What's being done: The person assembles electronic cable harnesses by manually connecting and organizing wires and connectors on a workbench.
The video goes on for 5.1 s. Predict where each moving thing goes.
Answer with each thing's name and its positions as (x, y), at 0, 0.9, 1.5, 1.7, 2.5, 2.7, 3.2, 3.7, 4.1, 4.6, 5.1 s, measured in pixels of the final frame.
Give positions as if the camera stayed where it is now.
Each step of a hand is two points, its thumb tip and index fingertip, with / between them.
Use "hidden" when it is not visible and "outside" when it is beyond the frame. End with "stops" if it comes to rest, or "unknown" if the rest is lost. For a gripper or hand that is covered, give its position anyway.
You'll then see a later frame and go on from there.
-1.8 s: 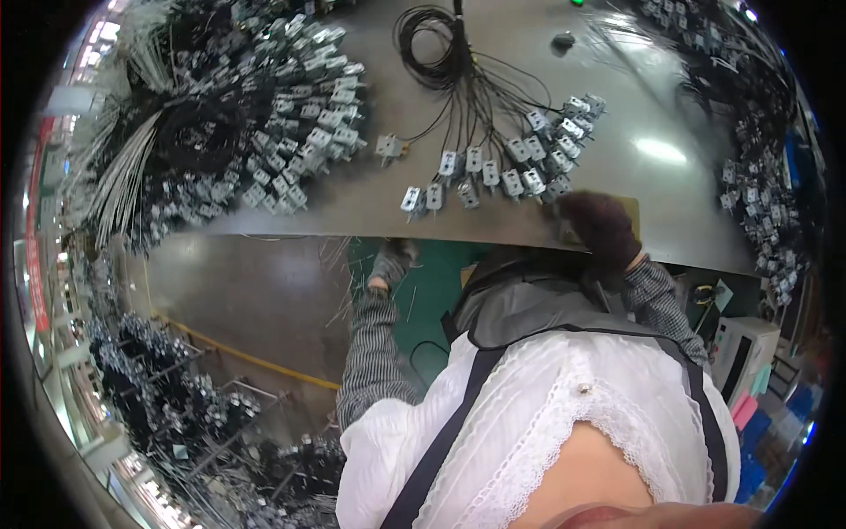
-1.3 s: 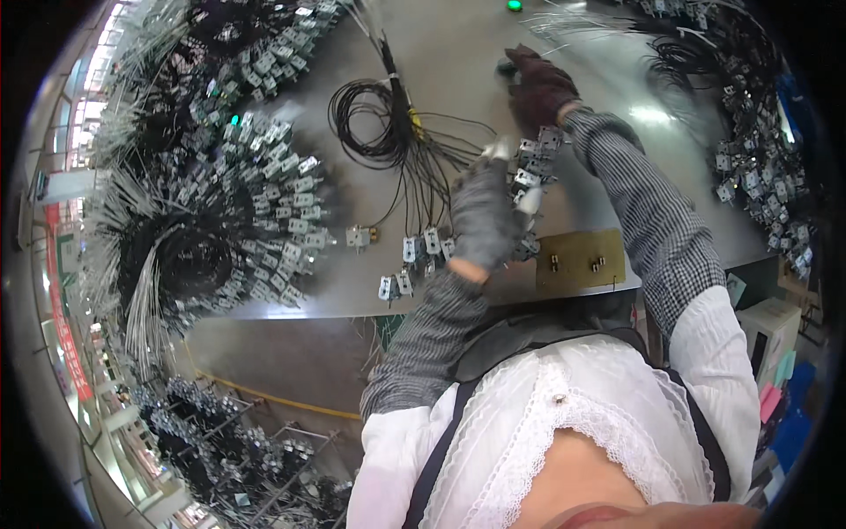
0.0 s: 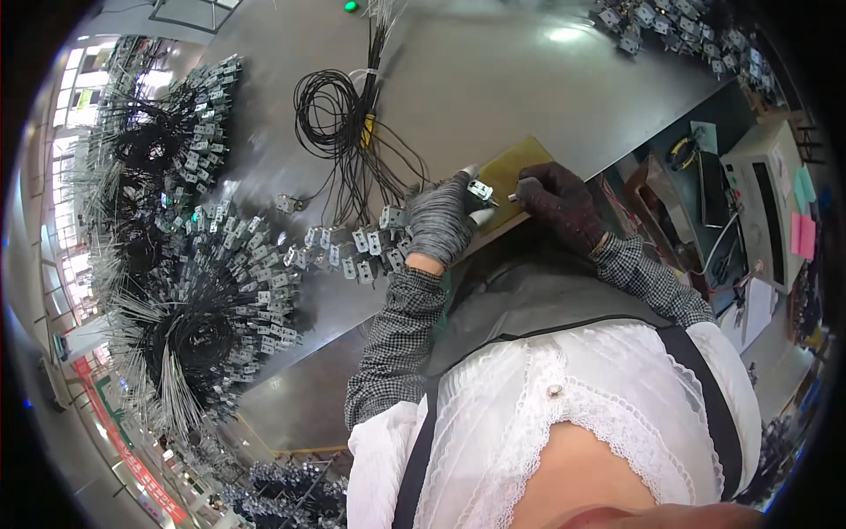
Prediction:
bundle of black cables with metal connectors: (364, 165) (368, 168) (368, 166) (368, 166) (368, 165) (372, 165) (377, 167) stops
small dark knob tool: (520, 198) (516, 211) (514, 225) (514, 219) (521, 206) (530, 208) (517, 172) (506, 212) (511, 223) (513, 217) (525, 198)
left hand: (484, 210)/(470, 172) (494, 201)/(481, 181) (497, 205)/(483, 179) (497, 207)/(483, 180) (498, 195)/(477, 166) (474, 211)/(449, 171) (490, 206)/(474, 180) (490, 197)/(477, 173) (495, 203)/(483, 177) (495, 201)/(479, 175) (502, 200)/(471, 164)
right hand: (527, 188)/(522, 180) (521, 219)/(528, 205) (519, 219)/(509, 222) (512, 222)/(511, 212) (525, 208)/(513, 211) (530, 199)/(511, 213) (523, 175)/(517, 167) (509, 224)/(504, 208) (513, 221)/(504, 220) (511, 224)/(509, 209) (525, 203)/(506, 203)

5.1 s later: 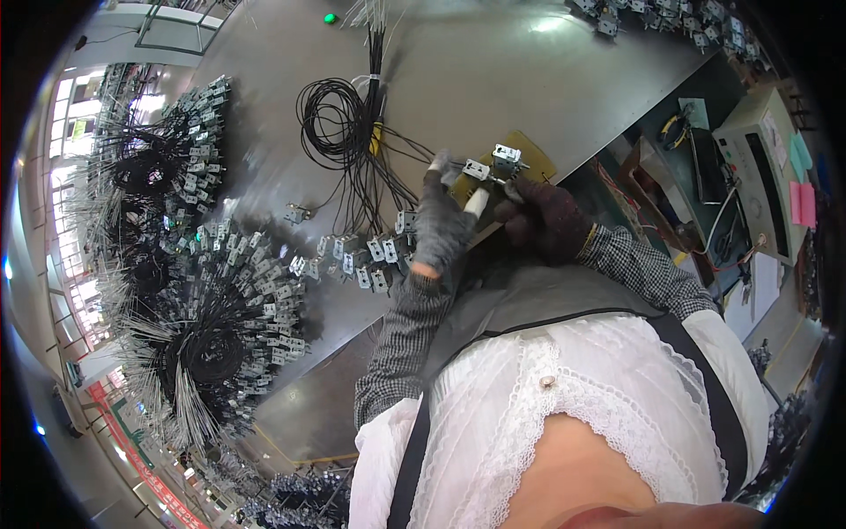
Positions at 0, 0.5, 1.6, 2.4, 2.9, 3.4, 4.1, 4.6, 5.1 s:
small dark knob tool: (513, 192) (491, 159) (505, 221) (508, 207) (494, 192) (498, 203) (507, 209) (511, 197) (501, 166)
left hand: (492, 196)/(459, 163) (476, 209)/(455, 180) (487, 202)/(465, 176) (488, 194)/(462, 177) (474, 207)/(456, 186) (480, 193)/(462, 174) (488, 197)/(462, 176) (489, 192)/(457, 161) (470, 202)/(461, 181)
right hand: (515, 196)/(497, 198) (493, 167)/(481, 165) (508, 223)/(495, 220) (504, 220)/(506, 192) (510, 185)/(490, 194) (501, 215)/(497, 196) (501, 223)/(501, 197) (520, 196)/(505, 208) (506, 178)/(489, 174)

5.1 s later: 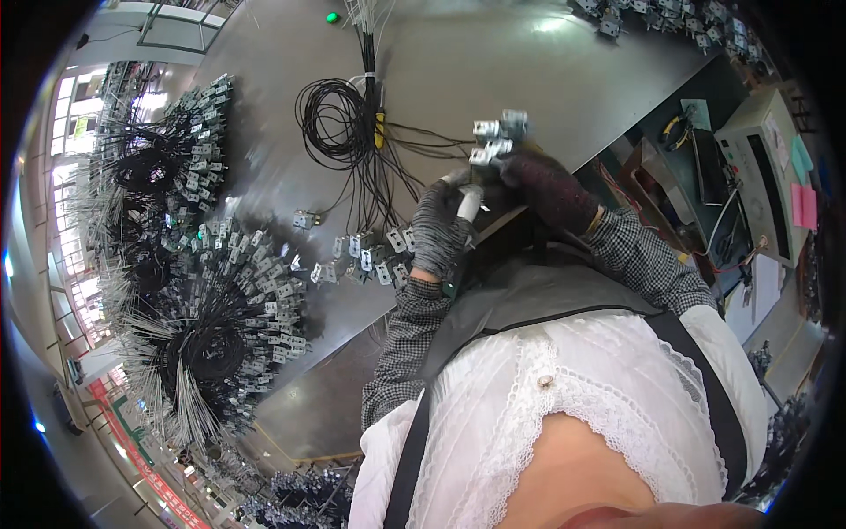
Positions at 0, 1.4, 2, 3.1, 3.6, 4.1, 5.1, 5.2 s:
bundle of black cables with metal connectors: (379, 163) (382, 160) (383, 159) (384, 155) (389, 143) stops
small dark knob tool: (504, 165) (508, 216) (506, 207) (519, 208) (501, 214) (506, 213) (499, 199) (504, 195)
left hand: (472, 201)/(463, 180) (494, 201)/(467, 181) (486, 185)/(469, 165) (493, 210)/(466, 187) (482, 201)/(462, 195) (484, 200)/(459, 191) (472, 222)/(452, 207) (473, 225)/(453, 210)
right hand: (509, 177)/(492, 174) (503, 218)/(501, 201) (505, 235)/(500, 201) (519, 208)/(515, 200) (502, 230)/(490, 212) (499, 218)/(499, 205) (500, 214)/(494, 209) (503, 205)/(494, 204)

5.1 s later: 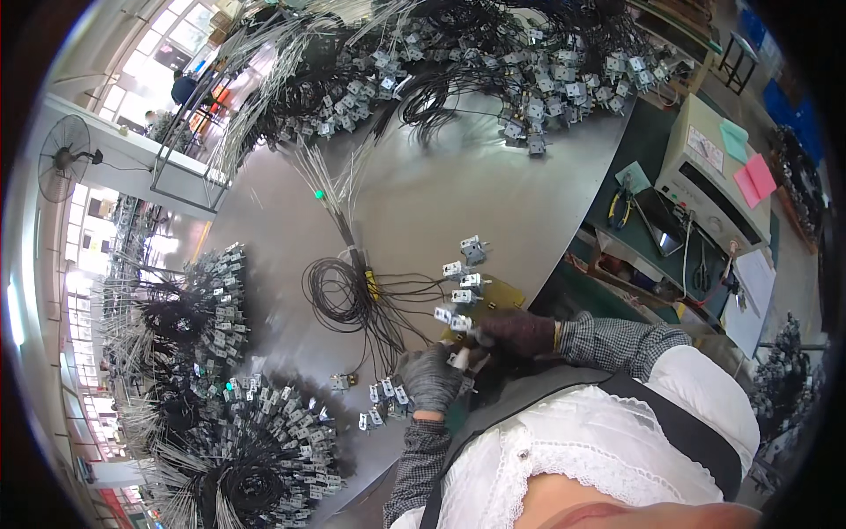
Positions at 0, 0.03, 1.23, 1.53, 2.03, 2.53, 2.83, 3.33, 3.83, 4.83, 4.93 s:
small dark knob tool: (481, 335) (484, 330) (497, 339) (489, 341) (493, 342) (494, 339) (494, 326) (482, 306) (486, 339) (495, 339) (494, 342)
left hand: (467, 357)/(449, 348) (469, 359)/(450, 350) (470, 338)/(451, 323) (469, 335)/(452, 322) (474, 338)/(454, 322) (477, 335)/(456, 320) (472, 333)/(442, 316) (465, 334)/(450, 322) (471, 333)/(455, 318) (483, 334)/(460, 321) (482, 333)/(459, 322)
right hand: (483, 347)/(480, 344) (484, 339)/(479, 339) (499, 347)/(496, 334) (488, 348)/(481, 334) (494, 346)/(492, 335) (494, 347)/(495, 328) (502, 347)/(494, 337) (484, 310)/(478, 303) (491, 348)/(484, 331) (493, 345)/(491, 330) (490, 344)/(488, 341)

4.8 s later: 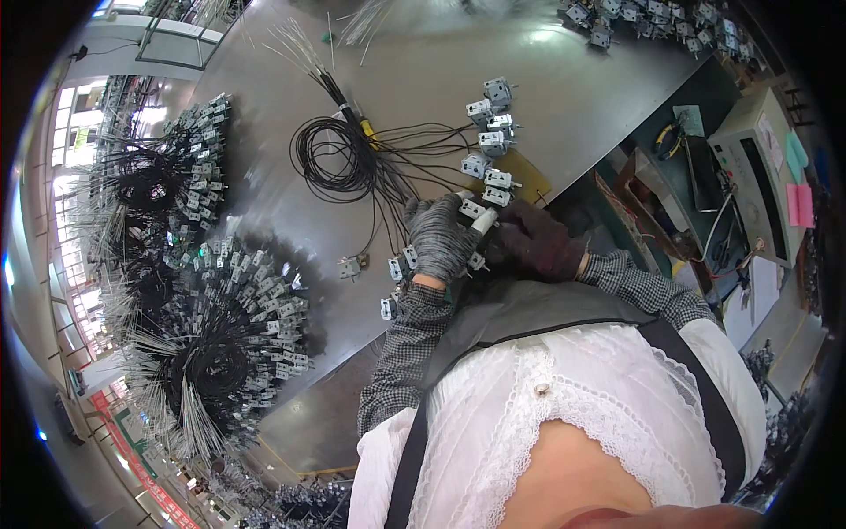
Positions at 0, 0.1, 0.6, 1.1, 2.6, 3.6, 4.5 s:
small dark knob tool: (504, 227) (502, 230) (509, 210) (481, 168) (483, 258) (491, 224) (501, 230)
left hand: (491, 218)/(467, 198) (490, 217)/(466, 198) (469, 191)/(461, 167) (476, 235)/(433, 198) (464, 216)/(452, 198) (466, 215)/(453, 195) (482, 217)/(462, 196)
right hand: (501, 234)/(500, 217) (499, 232)/(494, 228) (513, 206)/(497, 214) (492, 188)/(485, 176) (492, 266)/(476, 246) (491, 232)/(489, 216) (492, 248)/(492, 219)

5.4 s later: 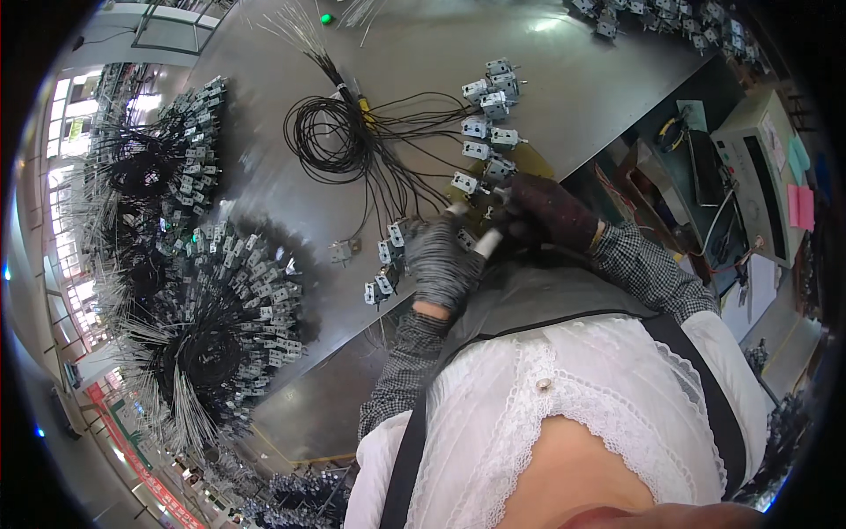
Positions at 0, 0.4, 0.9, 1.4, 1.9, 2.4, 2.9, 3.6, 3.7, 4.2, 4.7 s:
small dark knob tool: (501, 197) (472, 168) (500, 199) (494, 213) (501, 217) (501, 211) (495, 204) (496, 209) (498, 217) (501, 219) (505, 219)
left hand: (493, 234)/(463, 210) (488, 232)/(466, 213) (464, 198)/(449, 183) (475, 200)/(461, 182) (484, 202)/(464, 181) (483, 195)/(462, 178) (461, 226)/(446, 195) (478, 200)/(462, 180) (478, 204)/(462, 183) (483, 210)/(467, 185) (486, 205)/(467, 183)
right hand: (513, 193)/(502, 201) (484, 184)/(472, 170) (500, 198)/(494, 190) (494, 223)/(490, 213) (499, 222)/(495, 215) (497, 221)/(502, 200) (502, 206)/(497, 215) (498, 216)/(495, 200) (494, 223)/(493, 205) (501, 222)/(496, 209) (504, 222)/(503, 203)

